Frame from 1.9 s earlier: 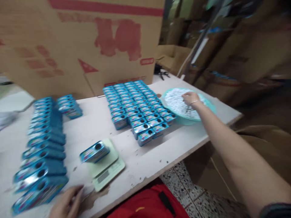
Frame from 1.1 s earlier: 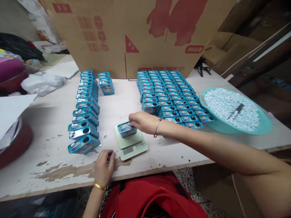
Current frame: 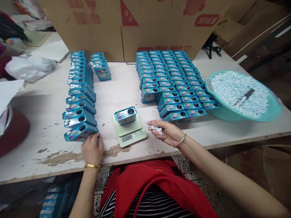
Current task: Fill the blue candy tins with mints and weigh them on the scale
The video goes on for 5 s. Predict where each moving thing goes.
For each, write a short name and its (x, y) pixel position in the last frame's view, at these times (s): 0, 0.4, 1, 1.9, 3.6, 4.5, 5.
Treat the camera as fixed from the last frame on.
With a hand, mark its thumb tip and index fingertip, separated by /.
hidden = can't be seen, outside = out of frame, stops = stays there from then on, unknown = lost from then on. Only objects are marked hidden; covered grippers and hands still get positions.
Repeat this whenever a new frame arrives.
blue candy tin: (103, 72) (103, 72) (103, 72) (103, 72) (105, 76) (124, 113) (124, 113)
handful of white mints: (156, 129) (154, 134) (153, 141) (159, 158) hidden (162, 151) (159, 150)
left hand: (101, 137)/(101, 134) (104, 136)/(103, 136) (107, 133)/(107, 132) (158, 153)/(157, 154) (108, 74)/(106, 74) (157, 155)/(161, 147) (155, 148)/(156, 147)
right hand: (152, 124)/(149, 124) (150, 129)/(148, 128) (149, 133)/(146, 132) (154, 139)/(153, 151) unknown

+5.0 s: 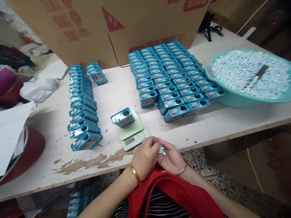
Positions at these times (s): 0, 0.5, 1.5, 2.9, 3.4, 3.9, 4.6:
blue candy tin: (98, 76) (98, 76) (98, 76) (98, 76) (103, 80) (129, 115) (150, 110)
handful of white mints: (162, 150) (161, 146) (156, 140) (163, 138) (160, 137) (162, 146) (164, 154)
left hand: (157, 149)/(159, 148) (157, 147)/(159, 145) (124, 127)/(120, 113) (117, 78)/(112, 70) (103, 80)/(101, 79) (132, 117)/(129, 114) (160, 152)/(161, 149)
right hand: (156, 140)/(153, 137) (156, 137)/(153, 135) (153, 132)/(149, 132) (159, 130)/(154, 131) (156, 129)/(152, 131) (158, 136)/(152, 137) (159, 142)/(155, 140)

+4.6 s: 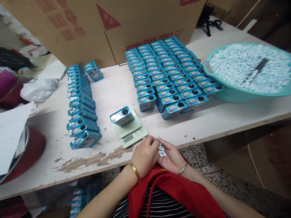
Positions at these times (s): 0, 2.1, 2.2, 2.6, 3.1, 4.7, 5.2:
blue candy tin: (95, 74) (93, 71) (94, 71) (121, 113) (121, 116) (106, 76) (119, 61)
handful of white mints: (161, 151) hidden hidden (161, 142) (164, 151) (159, 139) (159, 141)
left hand: (157, 149)/(158, 146) (93, 70)/(92, 69) (95, 72)/(94, 73) (121, 113)/(117, 115) (161, 156)/(162, 153) (105, 78)/(101, 73) (106, 61)/(106, 52)

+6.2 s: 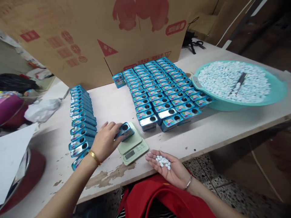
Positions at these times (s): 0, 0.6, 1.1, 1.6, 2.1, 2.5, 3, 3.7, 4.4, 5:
handful of white mints: (163, 162) (167, 167) (161, 162) (147, 148) (150, 148) (169, 168) (169, 172) (157, 157) (168, 155) (166, 155)
left hand: (125, 135)/(123, 126) (162, 170)/(163, 167) (153, 162)/(156, 159) (140, 147)/(142, 147) (128, 131)/(130, 126) (165, 166)/(165, 163) (161, 166)/(163, 167) (127, 131)/(127, 128) (109, 129)/(110, 125) (125, 135)/(126, 130)
right hand: (158, 152)/(152, 152) (159, 155)/(152, 153) (153, 151)/(147, 148) (142, 138)/(136, 135) (146, 139)/(138, 136) (162, 153)/(153, 152) (161, 159)/(158, 157) (152, 147)/(145, 146) (164, 147)/(158, 144) (161, 147)/(155, 145)

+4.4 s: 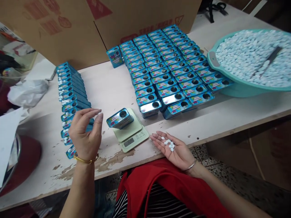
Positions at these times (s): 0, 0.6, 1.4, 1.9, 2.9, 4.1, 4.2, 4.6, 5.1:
blue candy tin: (120, 119) (120, 119) (104, 79) (116, 59) stops
blue candy tin: (71, 152) (71, 152) (71, 152) (71, 152) (117, 128) (117, 122) stops
handful of white mints: (169, 144) (167, 145) (166, 140) (167, 146) (169, 159) (165, 155) (164, 154) (162, 153) (145, 134)
left hand: (101, 116)/(102, 111) (121, 124)/(122, 118) (106, 81)/(101, 75) (107, 60)/(106, 55) (119, 129)/(117, 128) (159, 154)/(161, 150) (157, 153)/(159, 150) (155, 151)/(156, 151) (133, 130)/(137, 128)

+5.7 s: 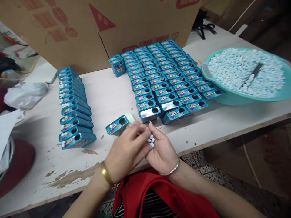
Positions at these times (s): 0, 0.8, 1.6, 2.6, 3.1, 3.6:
blue candy tin: (118, 126) (118, 126) (118, 126) (118, 126) (112, 76) (117, 63)
handful of white mints: (151, 140) (147, 145) (158, 144) (156, 145) (158, 145) (160, 145)
left hand: (147, 143)/(151, 132) (137, 136)/(137, 135) (98, 137)/(97, 131) (124, 130)/(117, 116) (112, 76)/(110, 71) (109, 79)/(108, 68)
right hand: (149, 123)/(138, 122) (150, 135)/(145, 134) (157, 140)/(155, 135) (155, 140)/(153, 136) unknown

